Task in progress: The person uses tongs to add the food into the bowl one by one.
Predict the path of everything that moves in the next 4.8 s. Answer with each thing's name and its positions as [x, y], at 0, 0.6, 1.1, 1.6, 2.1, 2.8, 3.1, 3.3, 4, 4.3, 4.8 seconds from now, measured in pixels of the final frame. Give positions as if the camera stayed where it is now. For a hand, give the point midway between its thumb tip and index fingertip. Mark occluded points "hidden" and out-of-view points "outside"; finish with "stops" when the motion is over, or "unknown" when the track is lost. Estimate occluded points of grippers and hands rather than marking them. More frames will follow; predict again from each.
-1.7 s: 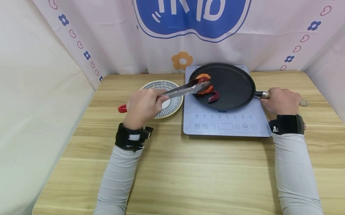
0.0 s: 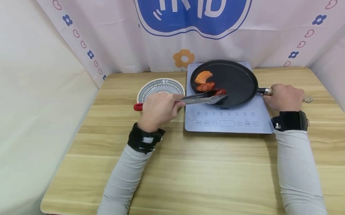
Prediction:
metal tongs with red handle: [181, 101] [187, 98] [192, 92] [194, 90] [198, 87] [200, 91] [200, 91] [202, 92] [200, 88] [193, 87] [169, 86]
round red food piece: [221, 93] [226, 91] [229, 89] [229, 88] [230, 89] [230, 91] [231, 93] stops
left hand: [180, 101] [187, 99] [191, 94] [192, 92] [195, 88] [197, 94] [198, 95] [199, 97] [200, 91] [191, 89] [170, 90]

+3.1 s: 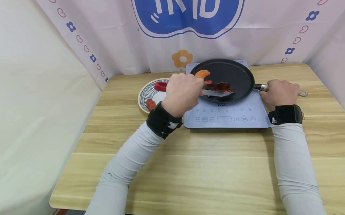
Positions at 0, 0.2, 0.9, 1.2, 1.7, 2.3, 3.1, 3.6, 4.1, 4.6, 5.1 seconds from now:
metal tongs with red handle: [196, 89] [198, 90] [195, 86] [188, 84] [166, 85] [142, 99] [113, 113] [114, 115] [122, 115] [128, 113] [125, 113]
reddish-orange chicken wing: [151, 105] [151, 105] [151, 105] [151, 105] [151, 105] [151, 105] [151, 105] [151, 105] [149, 101] [149, 96] [149, 96]
left hand: [194, 93] [195, 94] [196, 89] [187, 86] [167, 88] [141, 101] [113, 116] [115, 119] [122, 120] [127, 117] [125, 115]

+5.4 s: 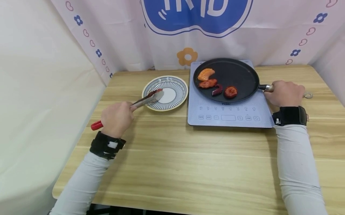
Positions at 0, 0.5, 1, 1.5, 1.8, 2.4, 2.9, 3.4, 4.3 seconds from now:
metal tongs with red handle: [129, 108] [129, 110] [129, 108] [130, 109] [130, 108] [135, 106] [139, 104] [143, 102] [150, 101]
reddish-orange chicken wing: [156, 93] [155, 91] [154, 90] [155, 89] [155, 87] [163, 84] [170, 81] [174, 80] [181, 79]
left hand: [129, 110] [126, 113] [125, 112] [125, 112] [125, 112] [131, 110] [134, 108] [138, 106] [145, 105]

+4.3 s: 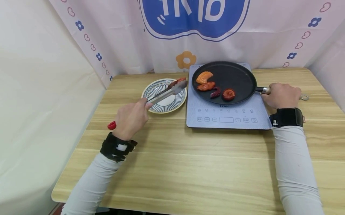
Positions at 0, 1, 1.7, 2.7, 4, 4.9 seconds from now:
metal tongs with red handle: [149, 103] [155, 102] [160, 101] [168, 99] [183, 93] [192, 85]
reddish-orange chicken wing: [180, 81] [187, 80] [193, 80] [203, 78] [214, 74] [219, 70]
left hand: [144, 107] [150, 105] [155, 105] [163, 103] [177, 96] [187, 87]

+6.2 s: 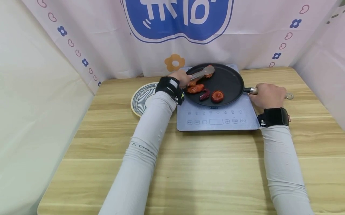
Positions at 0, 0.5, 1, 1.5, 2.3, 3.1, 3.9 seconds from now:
metal tongs with red handle: [187, 79] [191, 76] [187, 76] [181, 78] [163, 88] [141, 97] [136, 102]
left hand: [184, 81] [185, 80] [181, 80] [176, 83] [160, 95] [138, 102] [133, 107]

